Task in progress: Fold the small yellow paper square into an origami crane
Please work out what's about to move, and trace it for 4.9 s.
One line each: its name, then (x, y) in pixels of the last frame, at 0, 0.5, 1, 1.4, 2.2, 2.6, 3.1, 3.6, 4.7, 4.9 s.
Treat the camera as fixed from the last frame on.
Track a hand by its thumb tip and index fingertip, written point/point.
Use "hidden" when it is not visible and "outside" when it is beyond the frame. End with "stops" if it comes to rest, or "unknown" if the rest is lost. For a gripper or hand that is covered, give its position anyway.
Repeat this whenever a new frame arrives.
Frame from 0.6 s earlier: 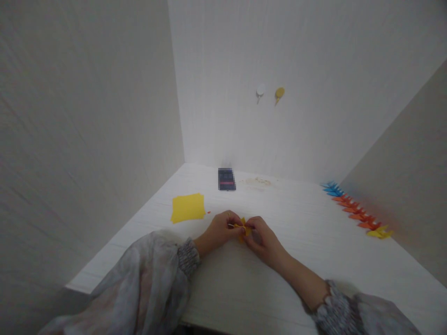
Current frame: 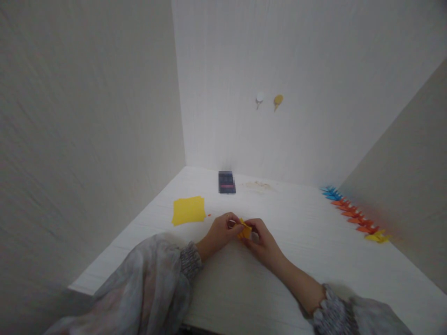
folded yellow origami paper: (245, 230) (242, 226) (243, 233) (242, 234) (243, 238) (243, 240) (243, 240) (244, 240) stops
left hand: (242, 228)/(240, 224) (242, 230)/(242, 220) (243, 233)/(243, 225) (241, 231)/(242, 225) (243, 240)/(247, 232) (246, 244)/(250, 233) (246, 243)/(249, 232) (245, 241)/(247, 229) (245, 235)/(246, 228) (245, 233)/(245, 229)
right hand: (244, 238)/(244, 225) (248, 233)/(245, 227) (251, 232)/(248, 235) (251, 235)/(245, 231) (248, 235)/(244, 233) (249, 236)/(243, 234) (247, 235)/(243, 234) (248, 234)/(244, 233) (249, 232)/(246, 228) (248, 231)/(246, 228)

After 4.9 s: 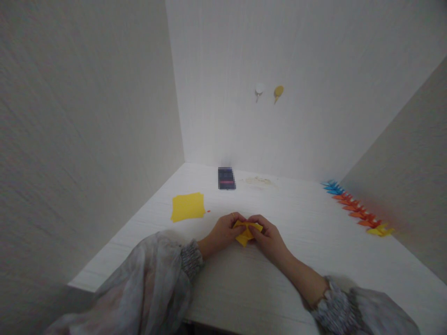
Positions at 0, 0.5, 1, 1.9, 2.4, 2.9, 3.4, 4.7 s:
left hand: (246, 228)/(246, 224) (246, 219)/(249, 222) (250, 228)/(251, 222) stops

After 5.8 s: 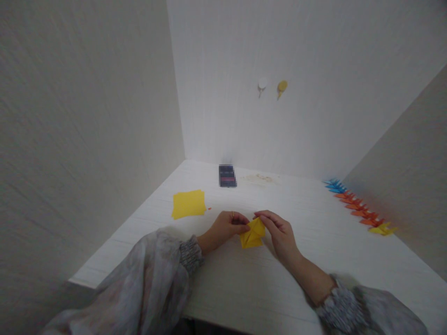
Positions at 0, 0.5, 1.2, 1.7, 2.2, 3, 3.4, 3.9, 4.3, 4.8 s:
right hand: (262, 217)/(256, 215) (257, 219)/(253, 222) (252, 222)/(251, 223) (252, 223)/(249, 224) (259, 220)/(256, 218) (259, 219)/(257, 219) (262, 217)/(259, 216) (256, 219)/(253, 222) (257, 220)/(252, 221) (259, 219)/(252, 219)

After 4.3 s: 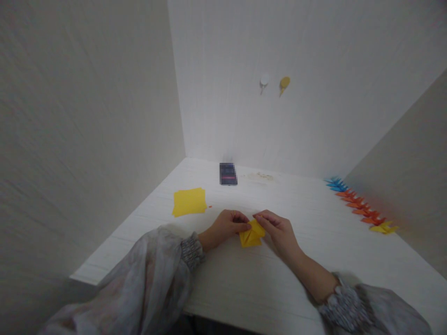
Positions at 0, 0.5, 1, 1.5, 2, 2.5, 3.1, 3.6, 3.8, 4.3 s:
right hand: (259, 218)/(253, 219) (260, 216)/(253, 216) (255, 219)/(253, 220) (255, 220)/(252, 225) (256, 221)/(252, 223) (266, 213)/(261, 213) (255, 220)/(253, 224) (256, 219)/(254, 223) (251, 223)/(252, 219) (255, 220)/(255, 219)

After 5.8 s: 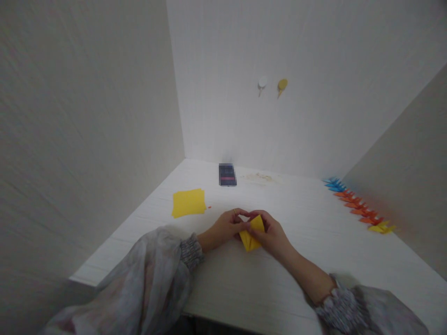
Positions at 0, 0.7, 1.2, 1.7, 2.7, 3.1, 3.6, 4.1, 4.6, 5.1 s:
folded yellow origami paper: (251, 233) (247, 227) (243, 221) (240, 219) (245, 227) (248, 237) (247, 240) (246, 240) (246, 241) (248, 243)
left hand: (253, 224)/(251, 219) (247, 222)/(244, 213) (245, 216)/(242, 213) (243, 212)/(243, 213) (251, 221)/(245, 208) (254, 233)/(249, 216) (254, 238)/(251, 219) (250, 238)/(250, 219) (250, 237)/(246, 238) (253, 241)/(253, 229)
right hand: (249, 227)/(251, 216) (251, 224)/(250, 220) (250, 224)/(246, 216) (248, 231)/(242, 215) (255, 220)/(253, 219) (249, 224)/(248, 225) (251, 222)/(247, 226) (253, 222)/(249, 224) (254, 224)/(248, 224) (260, 217)/(255, 219)

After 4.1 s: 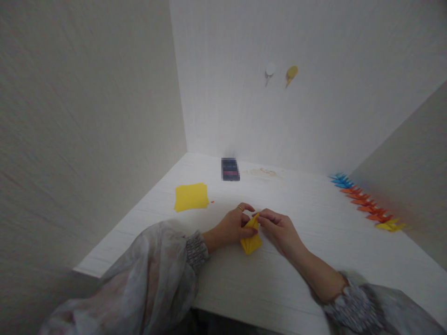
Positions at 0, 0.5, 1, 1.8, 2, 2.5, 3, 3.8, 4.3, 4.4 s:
left hand: (256, 233)/(255, 214) (255, 233)/(251, 234) (258, 237)/(259, 224) (261, 234)/(256, 215) (261, 235)/(256, 215) (260, 230)/(254, 225) (259, 232)/(256, 228) (260, 233)/(257, 228) (260, 232)/(259, 230) (261, 234)/(261, 231)

